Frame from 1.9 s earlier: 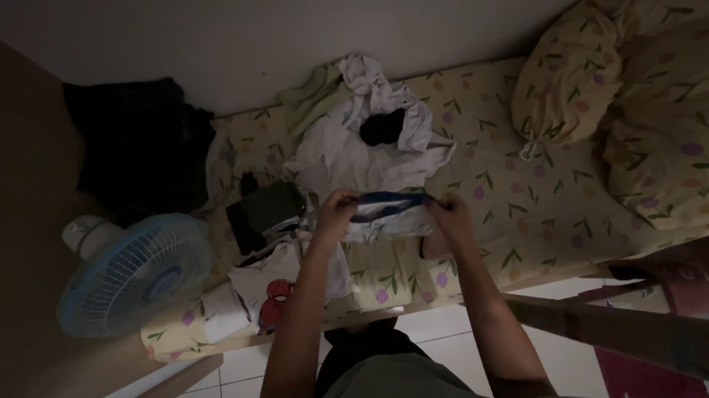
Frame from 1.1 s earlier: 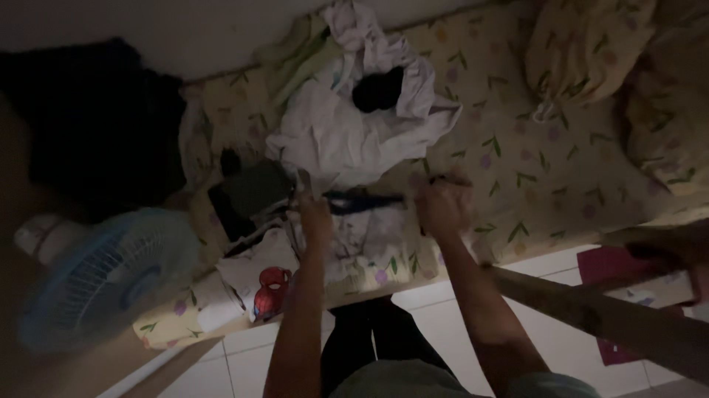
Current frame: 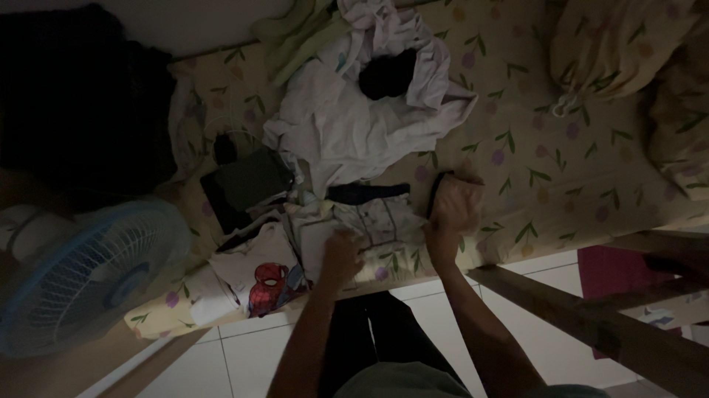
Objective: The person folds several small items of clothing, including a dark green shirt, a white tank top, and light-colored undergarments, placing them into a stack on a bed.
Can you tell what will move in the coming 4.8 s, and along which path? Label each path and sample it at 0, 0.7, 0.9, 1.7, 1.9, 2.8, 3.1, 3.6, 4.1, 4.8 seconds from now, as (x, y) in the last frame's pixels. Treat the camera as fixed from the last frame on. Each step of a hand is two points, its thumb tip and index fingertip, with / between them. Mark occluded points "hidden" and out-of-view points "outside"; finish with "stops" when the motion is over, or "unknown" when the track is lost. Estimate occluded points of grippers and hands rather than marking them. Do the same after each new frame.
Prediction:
white patterned briefs with navy waistband: (377, 219) (383, 223) (382, 226) (377, 218) (377, 212) (383, 184) (356, 187) (339, 220) (357, 233) (372, 225)
left hand: (360, 259)/(360, 244) (363, 248)/(356, 241) (363, 212)/(363, 200) (344, 202)/(337, 190) (345, 193)/(338, 188) (327, 171)/(338, 166) (320, 185)/(322, 176) (324, 221)/(325, 222) (339, 215)/(340, 204) (353, 219)/(366, 202)
right hand: (425, 226)/(434, 218) (438, 233)/(441, 221) (398, 211)/(391, 195) (403, 189)/(406, 178) (411, 167)/(414, 166) (423, 187)/(421, 168) (386, 221)/(371, 204) (355, 258)/(339, 241) (368, 226)/(363, 216) (386, 211)/(387, 192)

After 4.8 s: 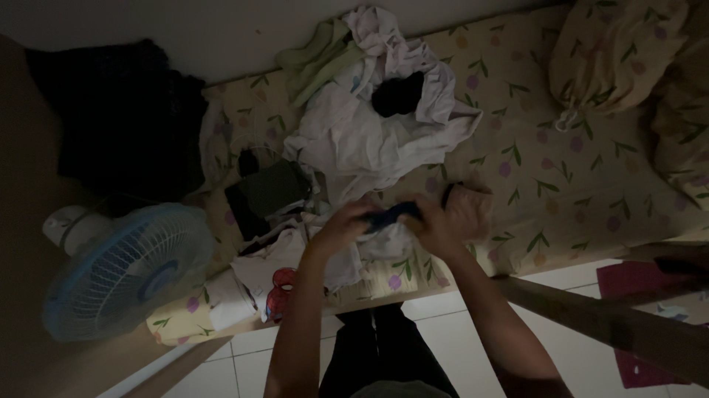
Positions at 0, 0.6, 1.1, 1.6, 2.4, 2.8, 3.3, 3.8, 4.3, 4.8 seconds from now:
white patterned briefs with navy waistband: (388, 232) (411, 198) (403, 230) (405, 238) (407, 237) (409, 240) (412, 234) (411, 238) (410, 222) (411, 218)
left hand: (369, 227)/(382, 211) (387, 216)/(398, 202) (394, 279)/(405, 254) (413, 288)/(418, 251) (406, 289)/(419, 258) (421, 291)/(417, 256) (405, 295)/(404, 256) (389, 264)/(396, 254) (390, 221)/(385, 226) (392, 220)/(376, 199)
right hand: (400, 217)/(402, 200) (439, 221)/(439, 212) (417, 277)/(414, 262) (431, 230)/(435, 222) (435, 224)/(432, 212) (392, 218)/(397, 210) (393, 248)/(392, 236) (436, 269)/(418, 248) (423, 225)/(429, 237) (399, 232)/(406, 212)

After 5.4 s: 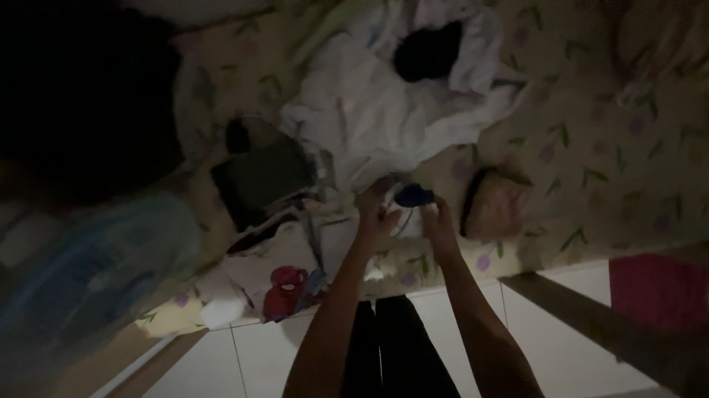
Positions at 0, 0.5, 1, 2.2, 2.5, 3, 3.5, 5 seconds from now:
white patterned briefs with navy waistband: (409, 210) (268, 168) (261, 168) (259, 153) (281, 164) stops
black underwear: (428, 52) (428, 52) (428, 52) (451, 38) (452, 176) (418, 216) (420, 229) (425, 261)
left hand: (398, 210)/(389, 204) (245, 181)/(237, 172) (274, 169)/(255, 144) (312, 177)/(281, 149) (404, 187)/(387, 160) (391, 221)/(388, 210) (402, 230)/(398, 210) (348, 233)/(345, 236)
right hand: (425, 208)/(433, 197) (287, 149)/(293, 128) (270, 170)/(266, 140) (499, 70)/(484, 57) (551, 171)/(539, 150) (476, 195)/(483, 186) (441, 231)/(438, 206) (497, 238)/(478, 236)

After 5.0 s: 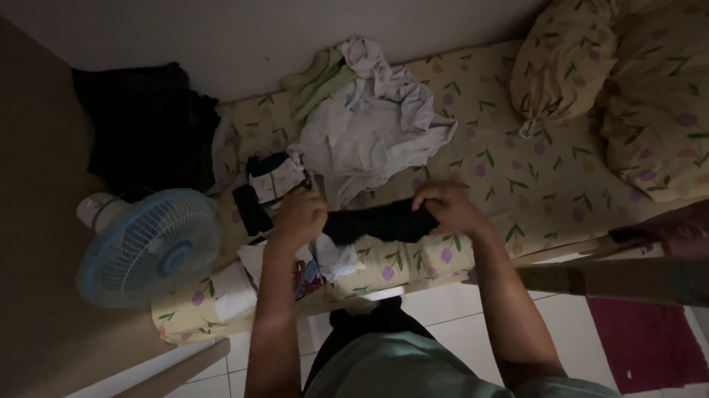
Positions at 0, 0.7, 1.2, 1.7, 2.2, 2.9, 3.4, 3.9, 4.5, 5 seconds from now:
black underwear: (379, 222) (384, 208) (399, 232) (390, 213) (392, 196) (372, 228) (371, 229) (369, 230) (369, 224) (369, 212)
left hand: (323, 213)/(321, 216) (331, 209)/(332, 201) (355, 211)/(362, 207) (346, 207)/(356, 202) (338, 194)/(339, 190) (340, 244)/(333, 243) (326, 246)/(334, 247) (336, 252)/(335, 258) (345, 246)/(344, 250) (363, 217)/(359, 215)
right hand: (429, 205)/(416, 205) (430, 215)/(429, 205) (439, 235)/(419, 230) (430, 230)/(422, 219) (434, 203)/(435, 190) (396, 277)/(390, 274) (385, 282)/(362, 260) (384, 281)/(357, 270) (376, 266)/(363, 261) (378, 232)/(373, 229)

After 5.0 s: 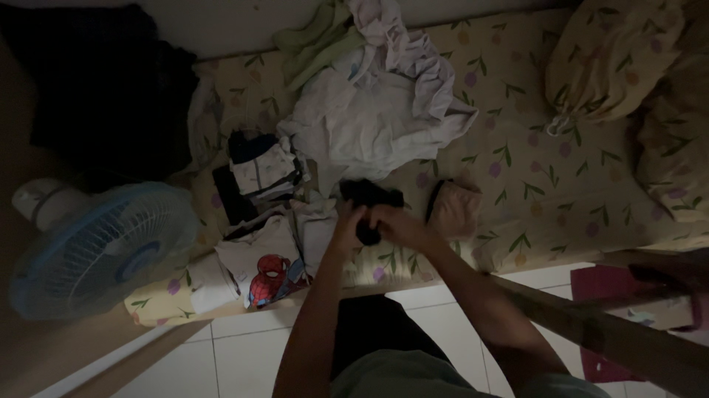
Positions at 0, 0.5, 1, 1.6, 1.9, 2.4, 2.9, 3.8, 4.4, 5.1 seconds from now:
black underwear: (371, 207) (371, 230) (367, 219) (373, 224) (371, 222) (389, 203) (398, 205) (394, 234) stops
left hand: (363, 207)/(358, 202) (359, 209)/(363, 195) (369, 225)/(371, 192) (368, 227)/(375, 210) (356, 221)/(371, 201) (369, 212)/(372, 187) (376, 194)/(379, 173) (373, 269)/(394, 251) (373, 282)/(397, 249) (373, 286)/(401, 245)
right hand: (379, 227)/(373, 225) (376, 218)/(368, 210) (376, 222)/(369, 217) (383, 224)/(376, 215) (386, 212)/(383, 200) (410, 198)/(407, 179) (422, 197)/(430, 180) (419, 220)/(428, 205) (423, 216)/(432, 211) (418, 233)/(430, 230)

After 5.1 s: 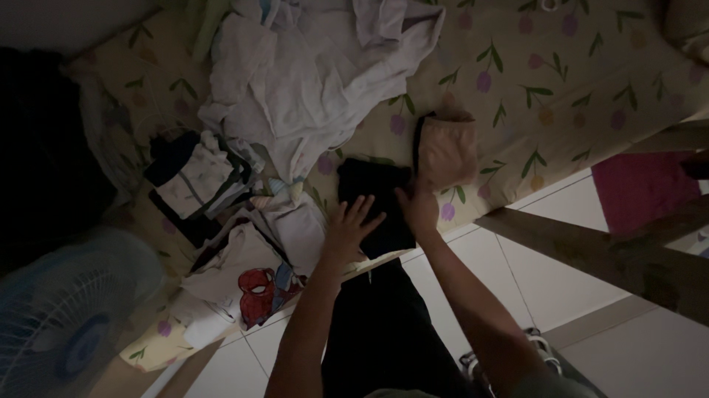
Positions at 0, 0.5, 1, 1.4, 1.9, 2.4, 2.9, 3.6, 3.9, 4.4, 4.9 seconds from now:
black underwear: (376, 205) (375, 206) (378, 206) (375, 190) (364, 187) (364, 210) (321, 234) (173, 173) (176, 178) (176, 174) (185, 167)
left hand: (365, 263)/(384, 213) (363, 264)/(382, 212) (367, 248)/(378, 224) (356, 195)/(345, 193) (362, 198)/(342, 191) (314, 204)/(336, 192) (296, 245)/(299, 216) (166, 203)/(144, 203) (173, 202)/(144, 201) (207, 196)/(176, 174) (224, 204)/(179, 175)
right hand: (399, 192)/(412, 184) (413, 206)/(419, 201) (413, 266)/(402, 219) (401, 186)/(411, 178) (368, 190)/(368, 159) (365, 200)/(361, 194) (337, 214)/(334, 191) (202, 161)/(200, 138) (208, 160)/(212, 135) (189, 194)/(179, 159) (317, 94)/(334, 78)

